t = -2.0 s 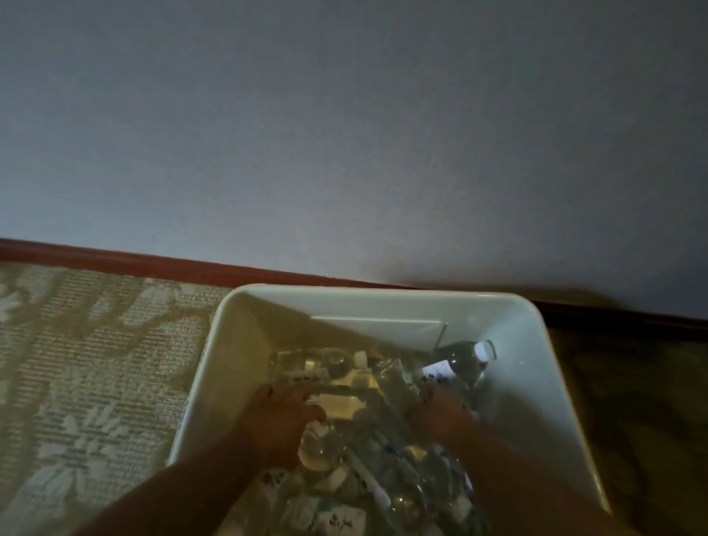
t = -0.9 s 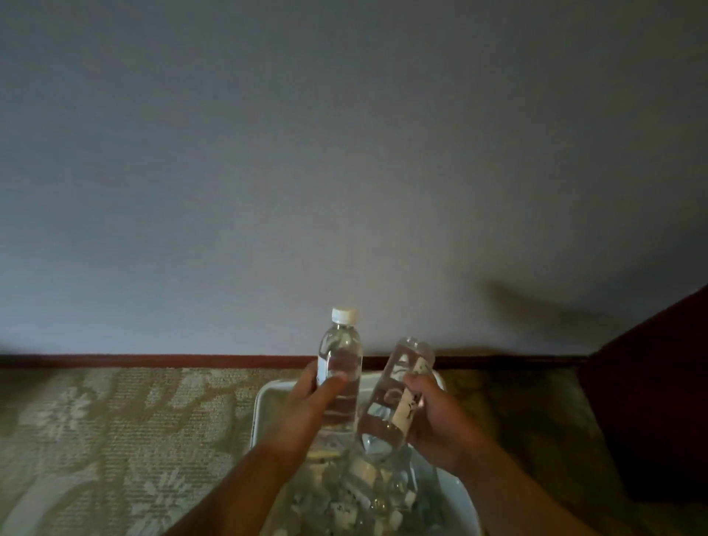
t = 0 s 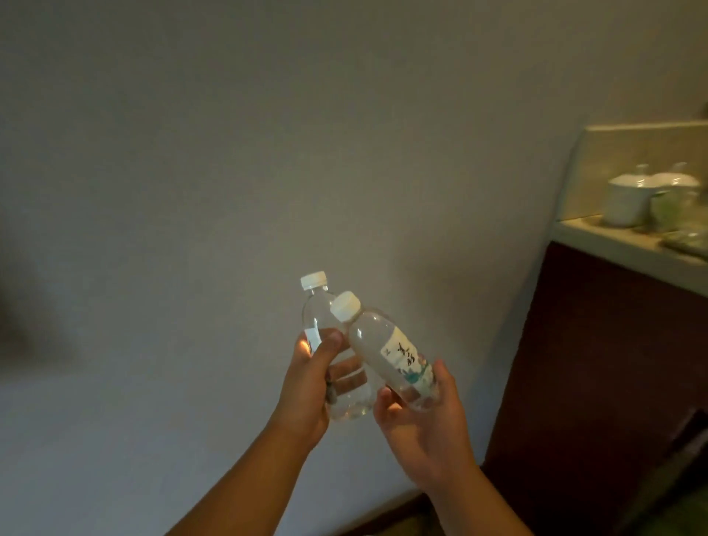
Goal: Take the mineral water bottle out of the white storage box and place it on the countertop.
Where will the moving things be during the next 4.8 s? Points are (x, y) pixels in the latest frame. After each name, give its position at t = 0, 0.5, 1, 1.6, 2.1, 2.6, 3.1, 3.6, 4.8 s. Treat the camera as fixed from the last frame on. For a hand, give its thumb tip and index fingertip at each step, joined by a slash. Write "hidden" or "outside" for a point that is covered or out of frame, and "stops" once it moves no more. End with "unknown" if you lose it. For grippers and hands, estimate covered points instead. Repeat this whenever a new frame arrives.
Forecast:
clear water bottle with white cap: (334, 348) (528, 164) outside outside outside outside (704, 178) (696, 178) outside
clear water bottle with white cap: (389, 353) (644, 180) outside outside outside outside outside outside outside
left hand: (342, 335)/(339, 326) (587, 119)/(546, 146) outside outside outside outside outside outside/(699, 145) outside
right hand: (430, 360)/(395, 359) outside/(596, 224) outside outside outside outside outside/(707, 168) outside outside

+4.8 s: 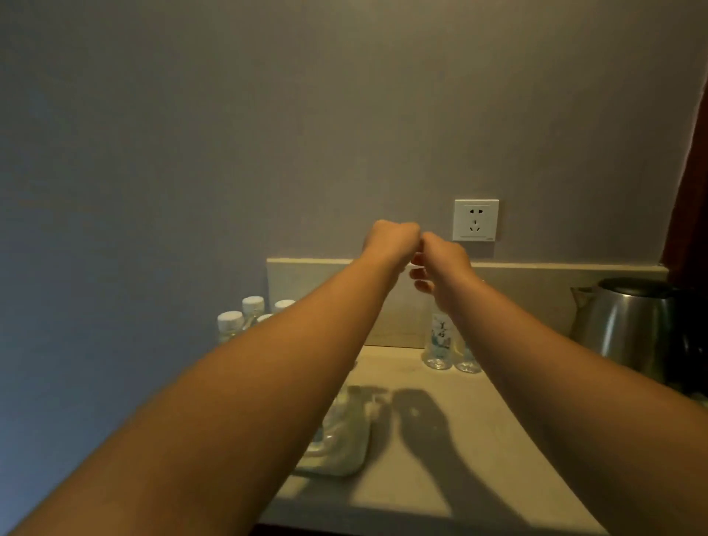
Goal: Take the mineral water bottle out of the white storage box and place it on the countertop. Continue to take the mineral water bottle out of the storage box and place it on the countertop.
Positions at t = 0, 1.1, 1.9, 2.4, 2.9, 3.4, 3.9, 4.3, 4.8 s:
left hand: (409, 241)/(414, 246) outside outside outside outside outside outside outside outside
right hand: (418, 244)/(407, 250) outside outside outside outside outside outside outside outside

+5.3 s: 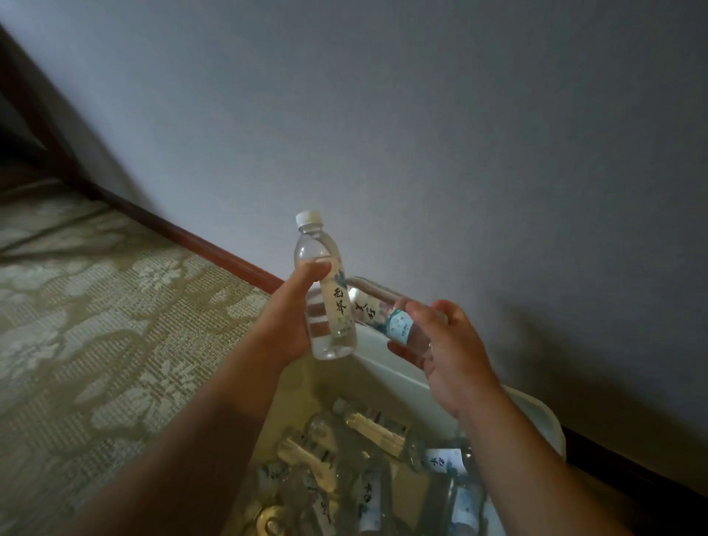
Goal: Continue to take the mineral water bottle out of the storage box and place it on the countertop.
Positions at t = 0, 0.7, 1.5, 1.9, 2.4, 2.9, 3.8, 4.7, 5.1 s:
right hand: (406, 306)/(417, 307) outside unknown

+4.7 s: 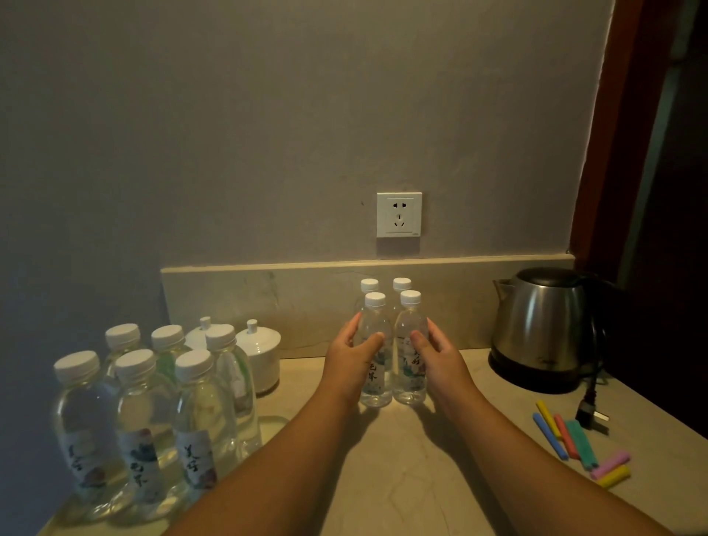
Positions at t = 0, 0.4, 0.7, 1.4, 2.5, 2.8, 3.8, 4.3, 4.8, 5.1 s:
left hand: (381, 334)/(368, 309) (381, 319)/(343, 307) (341, 271)/(336, 254) unknown
right hand: (411, 333)/(414, 317) (422, 321)/(437, 306) (431, 274)/(434, 261) outside outside outside outside outside outside outside

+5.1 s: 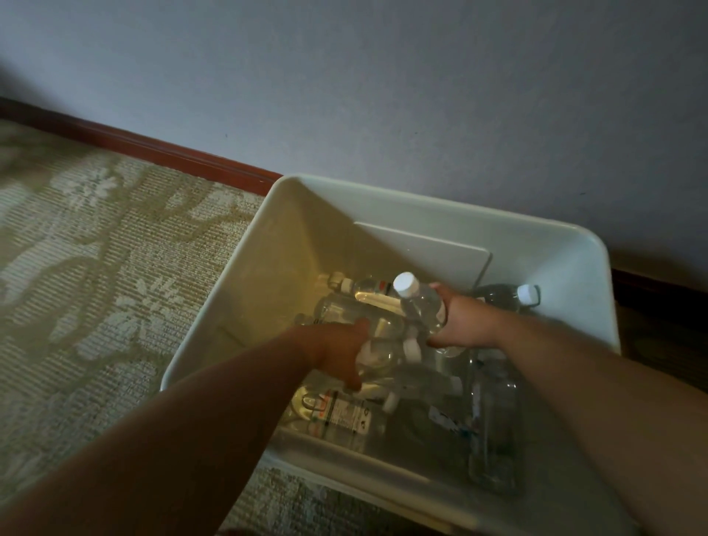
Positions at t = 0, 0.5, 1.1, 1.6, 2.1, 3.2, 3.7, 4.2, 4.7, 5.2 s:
clear water bottle with white cap: (374, 356) (367, 282) hidden hidden hidden hidden hidden hidden hidden hidden
clear water bottle with white cap: (428, 312) (412, 284) hidden hidden hidden hidden hidden hidden hidden hidden
left hand: (355, 388)/(371, 335) (382, 276)/(391, 286) unknown
right hand: (427, 347)/(420, 298) (389, 272)/(390, 276) unknown

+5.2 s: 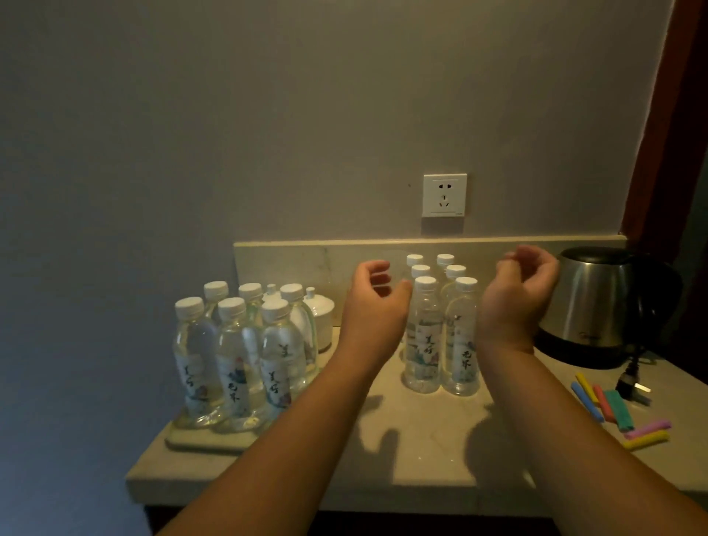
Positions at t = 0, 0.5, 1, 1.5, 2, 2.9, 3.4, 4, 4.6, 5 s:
left hand: (407, 277)/(391, 261) outside outside outside outside outside outside outside outside outside
right hand: (506, 263)/(520, 244) (34, 267)/(7, 271) outside outside outside outside outside outside outside outside

